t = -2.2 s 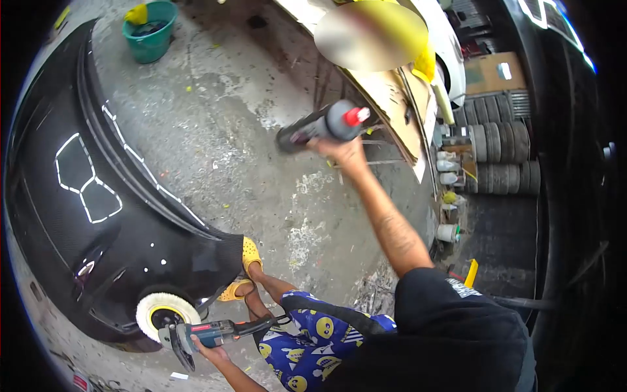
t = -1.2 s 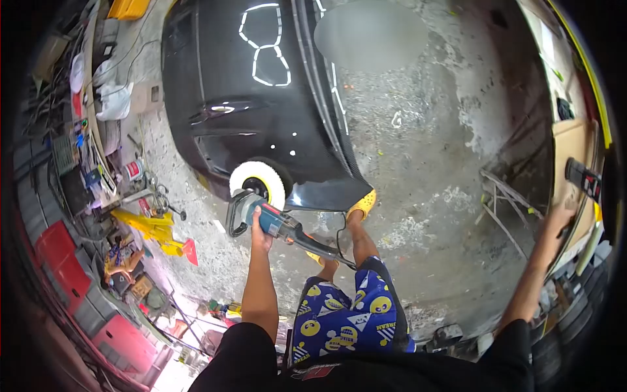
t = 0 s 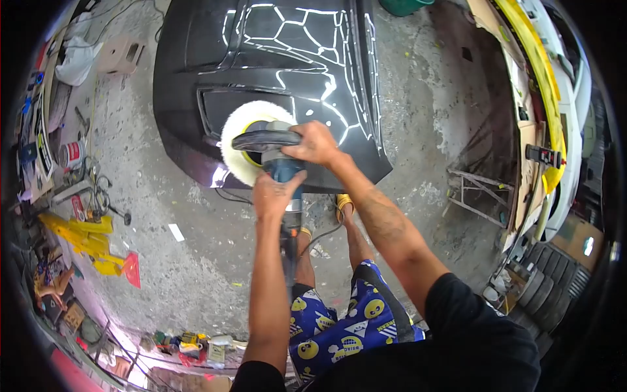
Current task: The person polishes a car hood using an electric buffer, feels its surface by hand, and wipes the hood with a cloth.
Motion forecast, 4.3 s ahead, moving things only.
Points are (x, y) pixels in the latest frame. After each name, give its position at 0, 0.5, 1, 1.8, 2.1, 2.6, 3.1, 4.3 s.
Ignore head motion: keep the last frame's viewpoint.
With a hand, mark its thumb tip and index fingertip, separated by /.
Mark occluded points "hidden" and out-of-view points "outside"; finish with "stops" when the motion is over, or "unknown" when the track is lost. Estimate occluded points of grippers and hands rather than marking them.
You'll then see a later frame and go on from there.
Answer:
blue electric buffer with white pad: (280, 165) (335, 132) (358, 144) (325, 177) (305, 139) (254, 148) (232, 132) (358, 148)
left hand: (306, 174)/(281, 172) (351, 150)/(320, 142) (377, 163)/(346, 156) (336, 174)/(320, 179) (317, 143)/(309, 152) (263, 146)/(255, 154) (243, 131)/(235, 140) (376, 160)/(349, 156)
right hand: (287, 149)/(292, 138) (349, 122)/(350, 119) (372, 138)/(373, 136) (450, 101)/(427, 82) unknown

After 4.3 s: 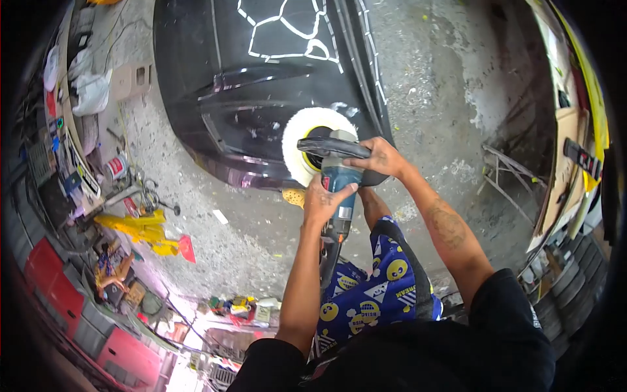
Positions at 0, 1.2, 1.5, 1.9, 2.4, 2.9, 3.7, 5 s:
blue electric buffer with white pad: (338, 171) (310, 223) (309, 226) (326, 221) (269, 228) (328, 225) (356, 205) (365, 183)
left hand: (354, 186)/(333, 177) (311, 265)/(304, 263) (314, 267)/(307, 266) (328, 265)/(321, 262) (289, 266)/(284, 264) (328, 269)/(320, 265) (353, 258)/(341, 256) (371, 237)/(346, 230)
right hand: (349, 163)/(358, 154) (308, 223)/(320, 215) (307, 224)/(316, 215) (326, 220)/(339, 212) (258, 225)/(270, 211) (332, 223)/(341, 214) (370, 198)/(374, 189) (380, 172)/(384, 165)

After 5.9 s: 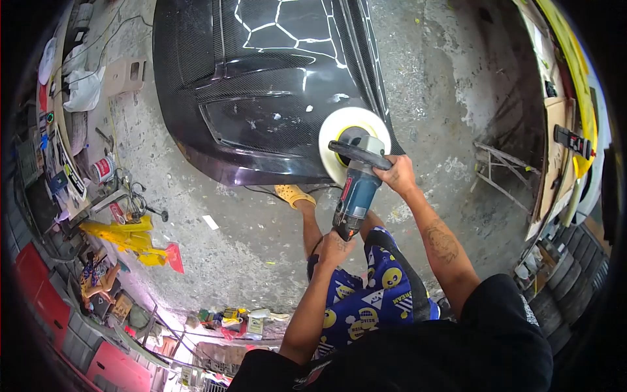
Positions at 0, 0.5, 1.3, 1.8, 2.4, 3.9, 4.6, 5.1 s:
blue electric buffer with white pad: (361, 176) (262, 179) (246, 166) (343, 151) (338, 152) (236, 155) (286, 121) (335, 107)
left hand: (351, 239)/(343, 236) (277, 235)/(274, 239) (262, 231)/(260, 234) (337, 223)/(330, 218) (341, 227)/(335, 228) (255, 222)/(253, 227) (302, 198)/(296, 204) (342, 186)/(337, 194)
right hand: (371, 169)/(378, 164) (264, 166)/(272, 155) (241, 154)/(263, 139) (350, 133)/(359, 136) (343, 132)/(353, 133) (227, 138)/(245, 128) (289, 95)/(297, 94) (342, 85)/(346, 87)

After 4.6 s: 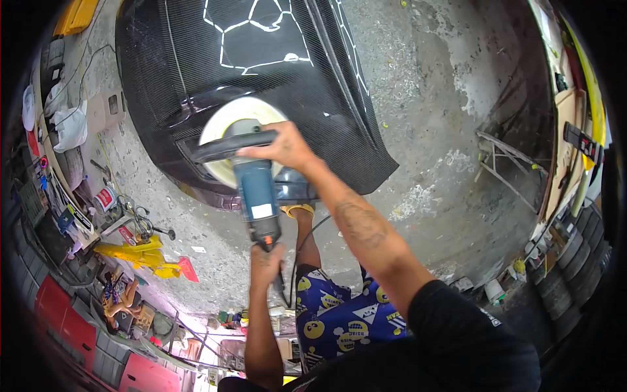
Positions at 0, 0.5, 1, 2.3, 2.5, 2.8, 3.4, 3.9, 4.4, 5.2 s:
blue electric buffer with white pad: (254, 173) (304, 150) (282, 157) (329, 153) (342, 191) (318, 144) (309, 197) (343, 192) (332, 200) (280, 169)
left hand: (285, 244)/(280, 249) (321, 233)/(317, 241) (304, 235)/(301, 245) (349, 234)/(336, 230) (361, 257)/(351, 256) (349, 220)/(342, 223) (334, 255)/(328, 251) (351, 250)/(344, 247) (349, 254)/(345, 254) (313, 234)/(309, 235)
right hand: (247, 155)/(260, 142) (305, 130)/(314, 125) (277, 135)/(288, 126) (341, 133)/(354, 133) (355, 175)/(363, 170) (328, 125)/(336, 115) (316, 189)/(322, 176) (355, 186)/(359, 176) (332, 194)/(345, 185) (279, 156)/(295, 148)

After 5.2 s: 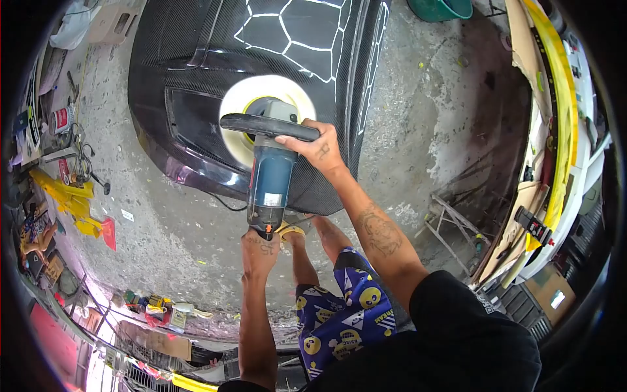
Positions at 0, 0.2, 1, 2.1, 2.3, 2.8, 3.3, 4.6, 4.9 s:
blue electric buffer with white pad: (273, 157) (313, 159) (294, 169) (302, 162) (275, 167) (194, 163) (281, 196) (236, 232) (293, 242)
left hand: (277, 234)/(271, 234) (298, 235)/(289, 233) (294, 239)/(286, 239) (271, 234)/(262, 224) (254, 239)/(245, 229) (195, 242)/(189, 236) (261, 258)/(249, 246) (233, 296)/(223, 289) (272, 300)/(260, 291)
right hand: (285, 143)/(300, 143) (322, 141)/(330, 143) (309, 150)/(322, 154) outside outside outside (278, 192)/(301, 163) (245, 219)/(254, 212) (308, 238)/(314, 232)

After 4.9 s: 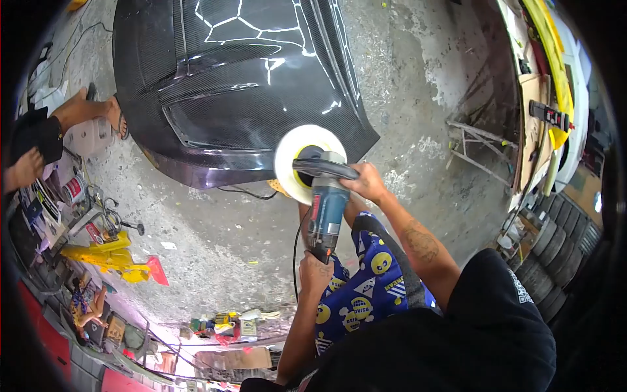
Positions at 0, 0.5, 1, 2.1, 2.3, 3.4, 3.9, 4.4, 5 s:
blue electric buffer with white pad: (328, 192) (347, 190) (287, 217) (336, 195) (276, 199) (328, 183) (344, 175) (310, 171) (309, 173)
left hand: (327, 259)/(313, 255) (346, 251)/(330, 246) (302, 263)/(293, 260) (346, 241)/(331, 244) (305, 242)/(296, 240) (333, 232)/(321, 232) (346, 222)/(330, 220) (324, 223)/(323, 229) (328, 225)/(320, 228)
right hand: (340, 181)/(344, 175) (364, 182)/(370, 179) (293, 213)/(299, 203) (344, 182)/(348, 173) (283, 188)/(287, 176) (337, 175)/(340, 165) (350, 168)/(354, 159) (309, 158)/(316, 150) (310, 158)/(316, 147)

